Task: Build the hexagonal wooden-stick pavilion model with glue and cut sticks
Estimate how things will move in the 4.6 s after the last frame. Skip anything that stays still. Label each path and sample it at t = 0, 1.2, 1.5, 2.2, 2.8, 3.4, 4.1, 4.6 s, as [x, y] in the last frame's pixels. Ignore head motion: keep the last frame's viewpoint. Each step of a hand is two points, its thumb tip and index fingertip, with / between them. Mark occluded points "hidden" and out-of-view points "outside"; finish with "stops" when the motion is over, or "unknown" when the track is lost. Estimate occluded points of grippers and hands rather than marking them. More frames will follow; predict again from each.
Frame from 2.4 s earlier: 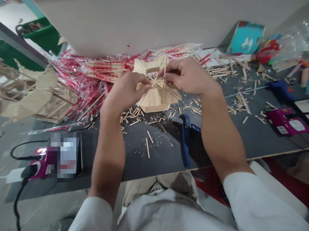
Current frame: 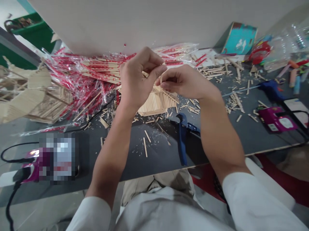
blue ratchet cutter: [184, 128] [184, 128] [184, 128] [184, 128] [184, 128] [184, 128] [184, 133] [180, 138]
medium wooden stick: [160, 76] [185, 51] [167, 120] [149, 122] [152, 121] [154, 126] [156, 122] [160, 123]
left hand: [164, 65]/[163, 63] [172, 79]/[168, 79] [161, 135]/[164, 136] [156, 134]/[152, 136] [154, 133]/[153, 136] [156, 140]/[154, 146] [151, 134]/[156, 134] [152, 135]/[159, 132]

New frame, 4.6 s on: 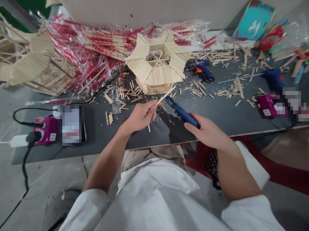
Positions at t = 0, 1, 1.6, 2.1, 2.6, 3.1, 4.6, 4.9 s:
blue ratchet cutter: [182, 114] [173, 116] [171, 116] stops
left hand: [158, 106]/[162, 107] [158, 110]/[156, 119] [157, 110]/[154, 120] [156, 110]/[153, 121] [156, 110]/[152, 121] [156, 110]/[152, 121] [157, 110]/[154, 120] [156, 110]/[154, 120]
right hand: [185, 122]/[183, 119] [175, 126]/[171, 118] [174, 126]/[169, 119] [174, 127]/[168, 119] [174, 126]/[169, 120] [174, 127]/[169, 120] [175, 127]/[173, 127] [173, 126]/[169, 124]

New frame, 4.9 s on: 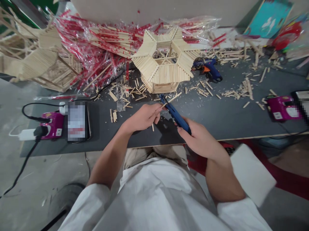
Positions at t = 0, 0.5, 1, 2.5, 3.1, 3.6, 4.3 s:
blue ratchet cutter: [176, 116] [173, 112] [169, 112] [207, 109] stops
medium wooden stick: [170, 101] [170, 100] [161, 103] hidden hidden hidden hidden
left hand: [161, 110]/[159, 119] [161, 109]/[160, 117] [160, 107]/[157, 114] [110, 39]/[113, 53] [123, 51]/[123, 47] [127, 56]/[124, 53] unknown
right hand: [178, 126]/[174, 124] [178, 121]/[179, 131] [175, 120]/[178, 128] [208, 117]/[222, 104] stops

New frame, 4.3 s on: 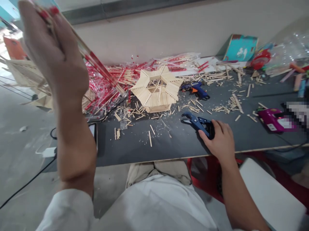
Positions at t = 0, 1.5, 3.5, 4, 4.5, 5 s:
bunch of long wooden chopsticks: hidden [132, 137] [175, 147] [175, 145] [173, 144] [163, 132]
short wooden stick piece: [150, 139] [150, 139] [150, 139] [150, 139] [152, 125] hidden
right hand: [201, 131]/[212, 120] [137, 148]/[139, 149] [194, 135]/[192, 139] [195, 135]/[193, 138] [193, 134]/[191, 137] [181, 132]/[181, 132]

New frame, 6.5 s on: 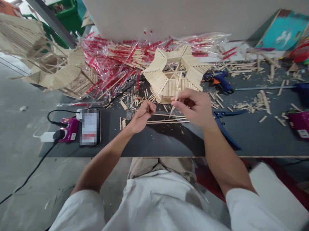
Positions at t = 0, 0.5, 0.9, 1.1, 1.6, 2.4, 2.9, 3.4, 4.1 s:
single long wooden chopstick: [176, 96] [172, 101] [172, 101] [169, 103] [163, 109] [188, 88] [171, 99] [163, 106] [159, 105]
left hand: [150, 116]/[151, 111] [155, 117]/[160, 110] [163, 116]/[161, 98] [164, 117]/[160, 100] [165, 119]/[163, 102] [161, 112]/[166, 116] [160, 114]/[159, 115] [159, 117]/[156, 100] [159, 116]/[155, 117]
right hand: [173, 104]/[175, 104] [168, 106]/[170, 106] [167, 107]/[167, 106] [165, 109]/[166, 108] [159, 116]/[159, 119] [163, 109]/[162, 109] [160, 114]/[159, 115] [159, 116]/[160, 118] [157, 115]/[162, 118]

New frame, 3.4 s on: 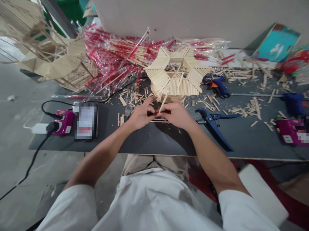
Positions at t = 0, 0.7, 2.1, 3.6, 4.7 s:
blue ratchet cutter: [211, 120] [211, 120] [211, 120] [210, 130] [183, 131]
single long wooden chopstick: [163, 105] [159, 103] [179, 93] [198, 108] [190, 107]
left hand: [158, 115]/[156, 98] [158, 114]/[154, 115] [162, 115]/[161, 123] [181, 126]/[172, 132] [176, 124]/[170, 132]
right hand: [158, 114]/[159, 116] [156, 113]/[160, 116] [168, 116]/[169, 118] [216, 135]/[211, 133] [185, 136]/[184, 143]

